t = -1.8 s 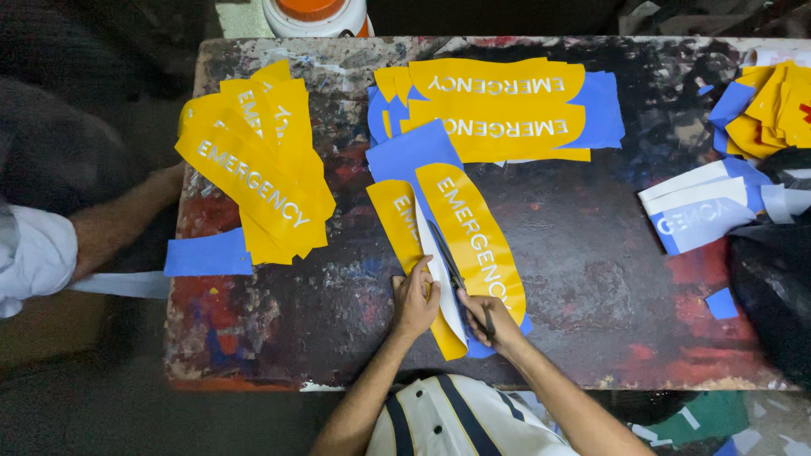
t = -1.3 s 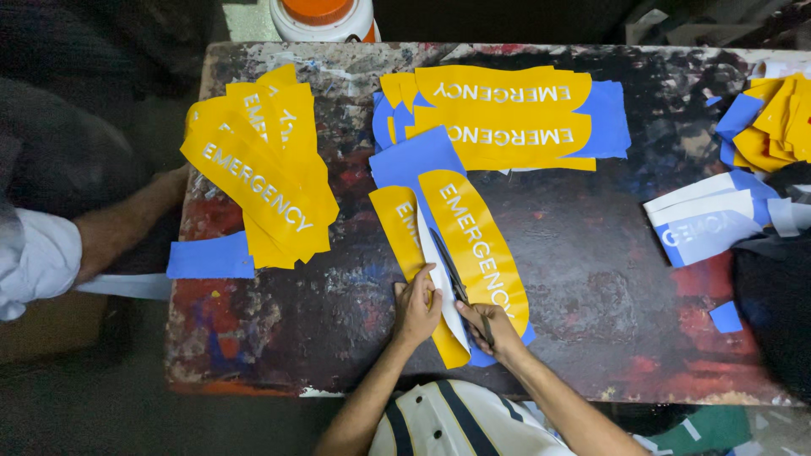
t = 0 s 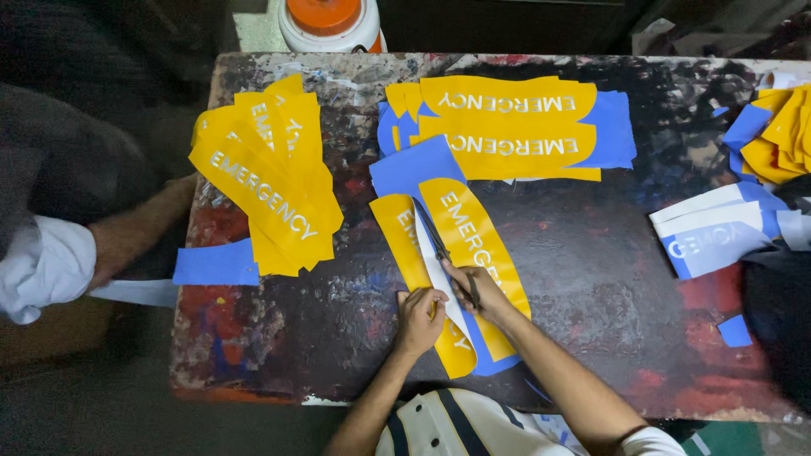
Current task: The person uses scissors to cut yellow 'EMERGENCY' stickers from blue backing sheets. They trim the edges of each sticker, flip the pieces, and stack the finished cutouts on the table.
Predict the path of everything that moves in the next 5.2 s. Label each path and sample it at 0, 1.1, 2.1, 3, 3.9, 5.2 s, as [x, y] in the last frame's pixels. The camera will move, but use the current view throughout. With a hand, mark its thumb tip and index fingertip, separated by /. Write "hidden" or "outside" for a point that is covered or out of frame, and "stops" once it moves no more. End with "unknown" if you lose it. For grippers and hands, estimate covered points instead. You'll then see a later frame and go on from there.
large metal scissors: [444, 256] [436, 245] [556, 342] [469, 403] [416, 393] [445, 361]
yellow EMERGENCY sticker: [422, 281] [421, 286] [343, 333] [322, 335] [316, 338] [321, 331]
yellow EMERGENCY sticker on blue backing sheet: [473, 255] [473, 255] [488, 308] stops
left hand: [443, 301]/[443, 300] [440, 305]/[442, 301] [319, 352]/[329, 342] [421, 301]/[417, 289] [402, 302]/[403, 278] [402, 296]/[397, 265]
right hand: [446, 263]/[461, 289] [433, 254]/[450, 274] [542, 372]/[552, 384] [469, 430]/[484, 455] [416, 407]/[413, 436] [445, 380]/[437, 406]

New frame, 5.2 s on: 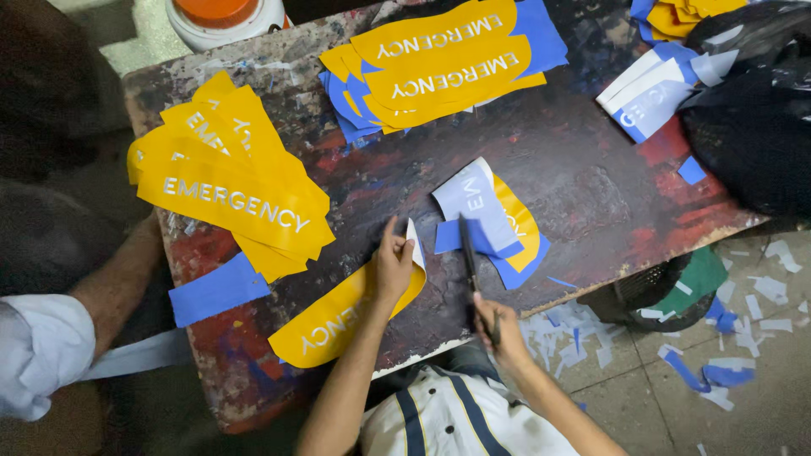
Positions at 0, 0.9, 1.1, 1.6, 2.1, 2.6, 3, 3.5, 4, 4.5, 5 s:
large metal scissors: [473, 281] [545, 234] [542, 232] [543, 236] [541, 237] [542, 240] [514, 260] [499, 287] [494, 303] [476, 312] [456, 307]
yellow EMERGENCY sticker: [351, 304] [414, 292] [421, 288] [438, 296] [382, 183] [456, 288] [456, 315] [437, 312] [396, 308] [395, 308] [375, 310]
left hand: [411, 242]/[396, 216] [308, 362]/[301, 352] [336, 345]/[304, 336] [392, 284]/[379, 272] [300, 265]/[303, 244] [425, 321]/[400, 295] [457, 257]/[451, 238] [444, 261]/[438, 245] [423, 256]/[416, 250] stops
right hand: [479, 296]/[481, 322] [548, 248]/[553, 273] [544, 246]/[552, 272] [546, 255]/[551, 278] [545, 256]/[552, 278] [545, 261]/[551, 283] [520, 282]/[533, 302] [507, 302]/[524, 322] [503, 321]/[522, 342] [482, 326]/[495, 350] [458, 315]/[469, 343]

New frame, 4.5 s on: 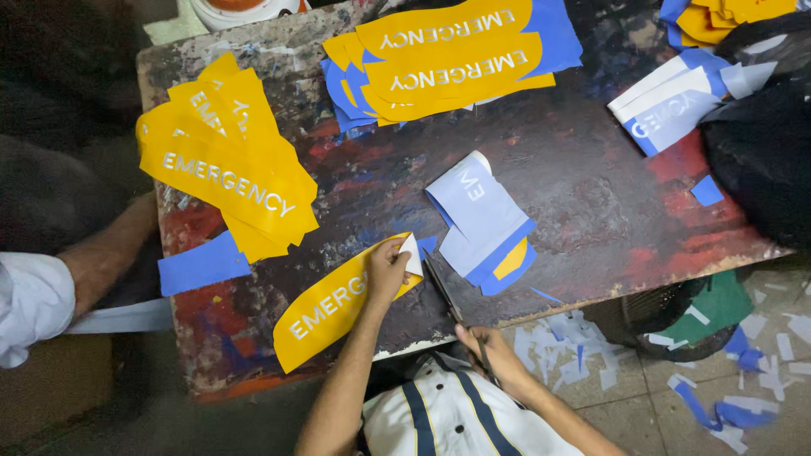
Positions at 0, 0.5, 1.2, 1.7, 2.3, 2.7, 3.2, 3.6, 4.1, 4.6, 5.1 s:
large metal scissors: [456, 314] [437, 307] [472, 296] [508, 277] [564, 275] [590, 270] [588, 271] [576, 272] [591, 278] [595, 284] [582, 293]
yellow EMERGENCY sticker: [345, 299] [337, 299] [347, 287] [292, 215] [268, 142] stops
yellow EMERGENCY sticker on blue backing sheet: [484, 222] [484, 222] [484, 222] [484, 222] [484, 222] [494, 216] [409, 183] [422, 184] [500, 213] [485, 194] [488, 192]
left hand: [409, 254]/[406, 242] [409, 255]/[408, 244] [368, 279]/[349, 254] [280, 218]/[274, 210] [442, 203]/[437, 179] [503, 231]/[507, 214] [322, 139]/[312, 136] [473, 212]/[442, 172] [548, 210]/[524, 172] [487, 213]/[472, 181] [494, 290]/[505, 243]
right hand: [460, 329]/[471, 355] [437, 316]/[445, 344] [479, 315]/[482, 341] [517, 299]/[518, 325] [568, 295]/[563, 321] [593, 287]/[585, 311] [591, 288]/[585, 312] [582, 291]/[576, 315] [595, 296]/[589, 319] [598, 302]/[589, 328] [586, 312]/[581, 336]

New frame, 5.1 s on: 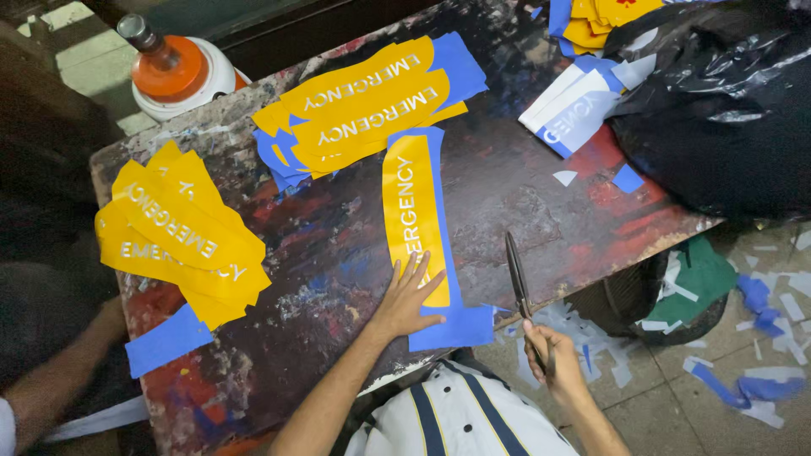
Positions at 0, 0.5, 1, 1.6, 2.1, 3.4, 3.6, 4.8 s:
large metal scissors: [523, 305] [530, 316] [526, 337] [536, 348] [525, 384] [500, 352] [505, 348] [493, 354]
yellow EMERGENCY sticker on blue backing sheet: [417, 225] [436, 216] [433, 212] [431, 226] [409, 210] stops
left hand: [442, 319]/[443, 271] [478, 287]/[478, 261] [459, 269]/[455, 265] [474, 297]/[475, 290] [434, 269]/[429, 259] [433, 273]/[429, 259] [439, 285]/[440, 273] [444, 283]/[446, 270]
right hand: [530, 324]/[531, 349] [534, 336]/[533, 363] [530, 360]/[530, 384] [540, 369]/[540, 395] [537, 407]/[540, 435] [515, 366]/[516, 394] [518, 367]/[518, 395] [495, 379]/[507, 404]

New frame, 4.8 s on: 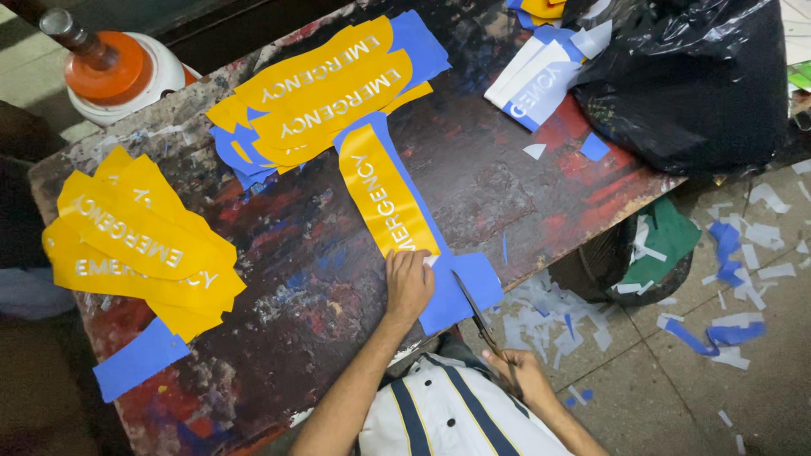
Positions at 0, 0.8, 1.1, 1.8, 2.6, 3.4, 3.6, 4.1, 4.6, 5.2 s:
large metal scissors: [483, 329] [488, 335] [488, 344] [478, 333] [469, 329] [461, 321] [460, 320] [461, 319] [463, 321] [456, 311]
left hand: [427, 265]/[428, 251] [435, 271]/[441, 263] [433, 270]/[432, 262] [424, 270]/[422, 268] [421, 273]/[419, 269] [422, 274]/[420, 270] [422, 273]/[421, 269] [435, 231]/[408, 218] [404, 243]/[394, 227] [403, 242]/[387, 217]
right hand: [487, 353]/[501, 375] [496, 359]/[512, 383] [498, 368]/[507, 394] [481, 354]/[494, 380] [468, 342]/[484, 367] [457, 333]/[474, 358] [455, 329]/[470, 354] [455, 332]/[470, 355] [455, 336]/[474, 359] [449, 322]/[469, 348]

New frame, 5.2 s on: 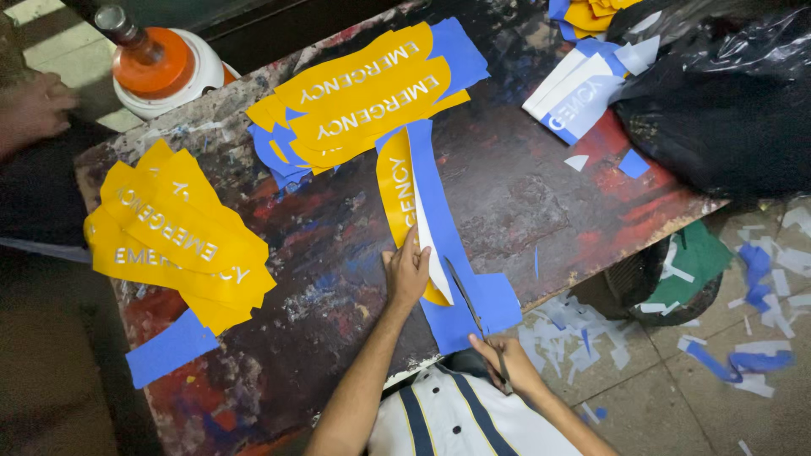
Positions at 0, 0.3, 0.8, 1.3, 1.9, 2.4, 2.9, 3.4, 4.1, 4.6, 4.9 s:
large metal scissors: [480, 327] [474, 322] [473, 319] [460, 301] [453, 283] [456, 286] [446, 269] [438, 252] [434, 252] [431, 237] [427, 225]
right hand: [474, 337]/[492, 365] [467, 328]/[486, 356] [463, 330]/[478, 355] [450, 310]/[462, 339] [445, 293]/[453, 321] [446, 297]/[459, 324] [440, 280]/[450, 307] [434, 260]/[445, 289] [429, 262]/[443, 287] [426, 245]/[439, 269] [424, 230]/[435, 258]

